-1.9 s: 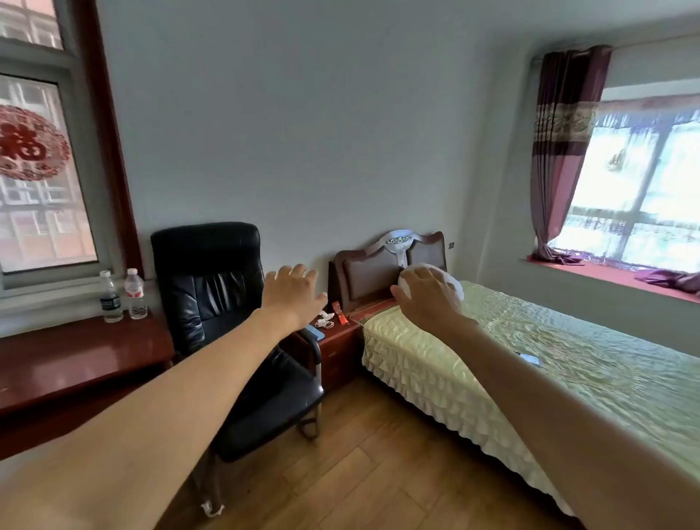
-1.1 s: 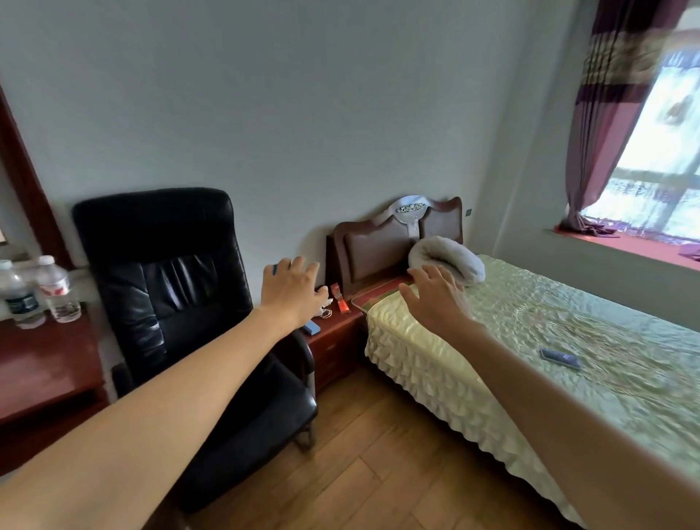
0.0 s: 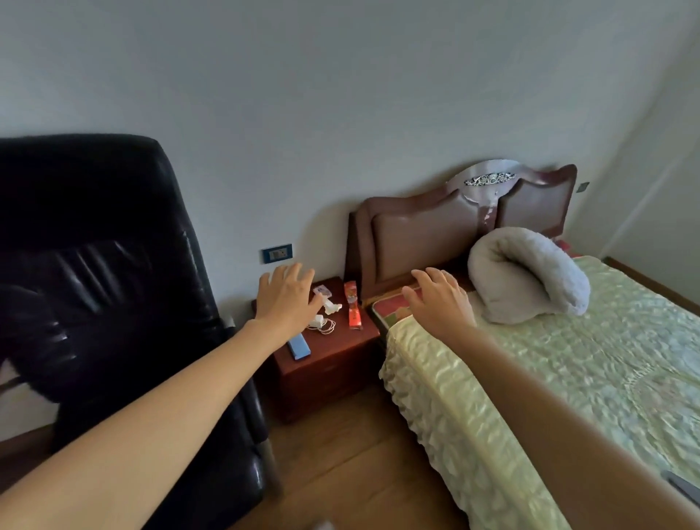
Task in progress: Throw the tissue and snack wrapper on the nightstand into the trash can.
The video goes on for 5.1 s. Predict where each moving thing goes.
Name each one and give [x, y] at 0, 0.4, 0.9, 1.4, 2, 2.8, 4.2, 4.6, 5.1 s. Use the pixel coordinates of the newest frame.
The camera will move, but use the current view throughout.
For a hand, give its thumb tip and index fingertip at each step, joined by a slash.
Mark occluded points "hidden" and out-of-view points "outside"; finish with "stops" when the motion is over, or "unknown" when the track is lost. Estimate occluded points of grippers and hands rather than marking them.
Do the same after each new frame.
crumpled white tissue: [331, 307] [331, 307] [331, 307] [331, 307] [331, 307] [330, 295] [453, 302] [563, 406] outside
red snack wrapper: [353, 306] [353, 306] [353, 306] [353, 306] [353, 306] [349, 305] [511, 351] outside outside
left hand: [318, 289]/[310, 268] [315, 264]/[308, 251] [330, 257]/[321, 249] [331, 283]/[323, 275] [339, 314]/[332, 304] [334, 299]/[331, 290] [452, 315]/[462, 298] [564, 424]/[583, 407] outside
right hand: [407, 287]/[415, 268] [377, 256]/[384, 246] [371, 245]/[372, 238] [362, 275]/[362, 269] [358, 306]/[364, 300] [351, 311]/[355, 309] [500, 363]/[514, 361] outside outside

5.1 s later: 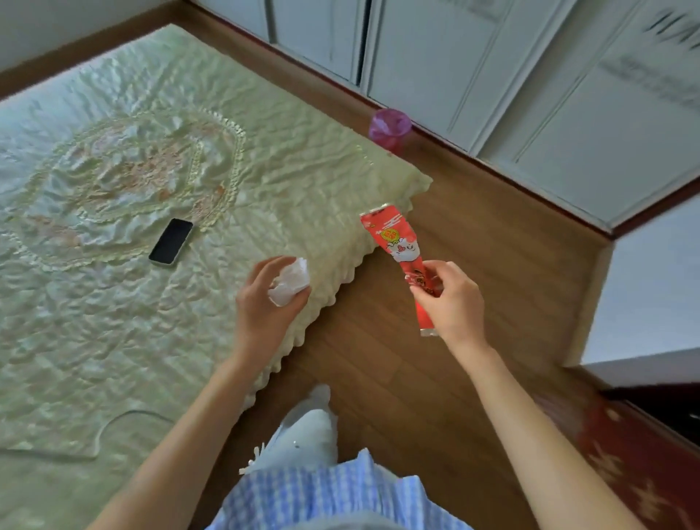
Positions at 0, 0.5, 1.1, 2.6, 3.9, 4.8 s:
crumpled white tissue: [289, 282] [414, 190] [487, 130] [420, 82] [391, 135] [391, 135]
red snack wrapper: [408, 262] [518, 195] [583, 122] [463, 28] [403, 93] [404, 117]
left hand: [309, 290]/[297, 260] [438, 187]/[437, 164] [521, 115]/[519, 98] [441, 46]/[433, 44] [398, 101]/[390, 100] [394, 85]/[386, 90]
right hand: [411, 284]/[420, 269] [513, 214]/[525, 204] [579, 136]/[587, 130] [466, 35]/[464, 34] [407, 97]/[406, 97] [402, 84]/[397, 84]

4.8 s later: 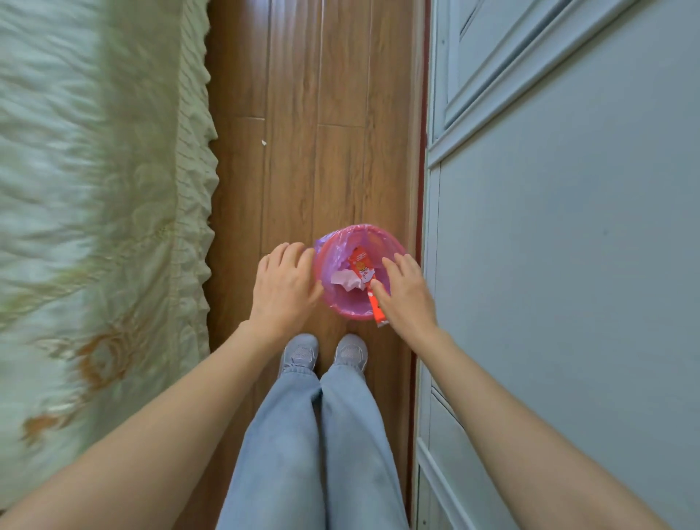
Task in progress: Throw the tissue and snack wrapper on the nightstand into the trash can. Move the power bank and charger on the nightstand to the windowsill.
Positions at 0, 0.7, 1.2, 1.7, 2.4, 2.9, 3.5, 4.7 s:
left hand: [318, 275]/[308, 256] [1, 526]/outside unknown
right hand: [376, 277]/[386, 257] [240, 412]/[285, 297] unknown

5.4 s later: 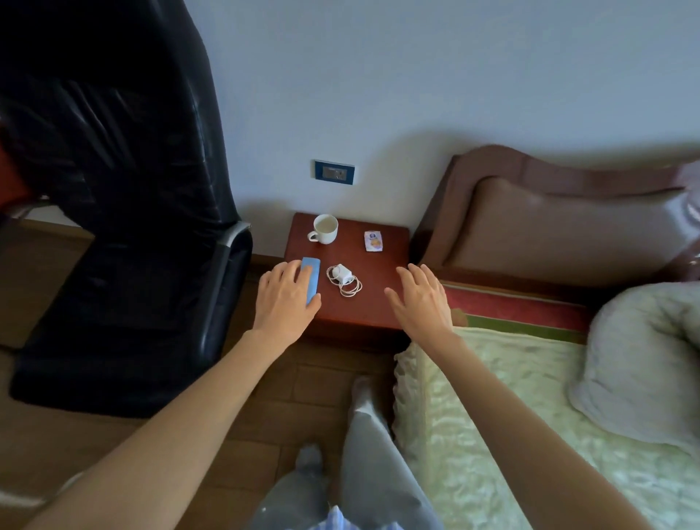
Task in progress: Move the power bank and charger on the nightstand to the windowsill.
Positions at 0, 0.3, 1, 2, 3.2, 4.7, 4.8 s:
blue power bank: [311, 278] [311, 278] [311, 278] [311, 278] [299, 271] outside outside
white charger with cable: [342, 275] [342, 275] [342, 275] [342, 275] [341, 258] outside outside
left hand: [316, 297]/[305, 268] [321, 256]/[308, 235] [313, 268]/[300, 253] [317, 283]/[304, 261] [309, 281]/[292, 255] outside outside
right hand: [389, 286]/[403, 267] [387, 239]/[395, 225] [360, 255]/[363, 250] [337, 270]/[345, 256] [335, 263]/[335, 249] outside outside

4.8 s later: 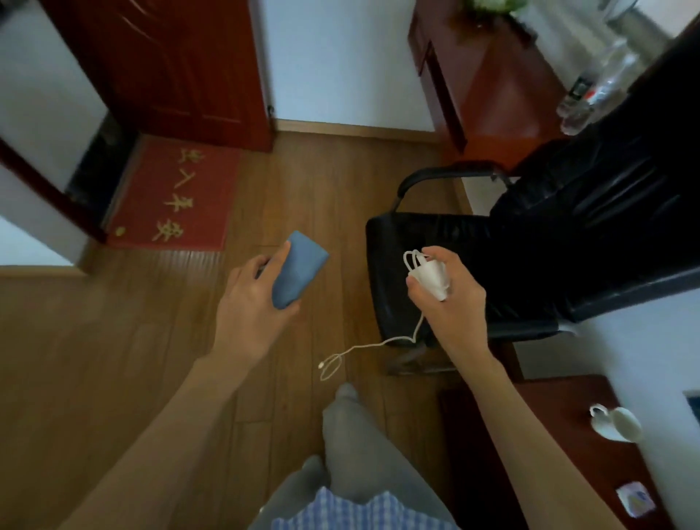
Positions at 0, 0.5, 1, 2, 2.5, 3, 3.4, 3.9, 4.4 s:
blue power bank: [295, 270] [254, 142] [278, 59] outside outside outside outside [445, 11] [448, 11]
white charger with cable: [430, 278] [354, 133] [363, 47] outside outside outside outside outside outside
left hand: [302, 297]/[288, 242] [264, 163]/[244, 120] [283, 77]/[265, 38] outside outside outside outside [439, 12]/[457, 11] [442, 12]/[460, 12]
right hand: [409, 278]/[424, 250] [339, 140]/[347, 118] [352, 56]/[359, 38] outside outside outside outside outside outside

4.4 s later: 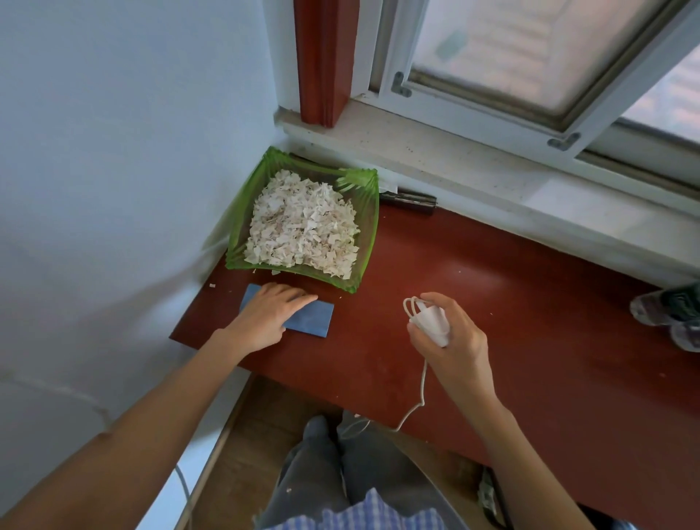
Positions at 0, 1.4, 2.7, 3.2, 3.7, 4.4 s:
white charger with cable: [431, 323] [548, 164] [442, 319] [406, 244] [416, 233] [419, 236]
left hand: [281, 323]/[314, 294] [371, 400]/[381, 359] [372, 392]/[382, 351] stops
right hand: [410, 327]/[421, 299] [531, 171]/[550, 136] [433, 326]/[441, 301] [401, 256]/[406, 232] [415, 264]/[425, 233] [425, 360]/[425, 355]

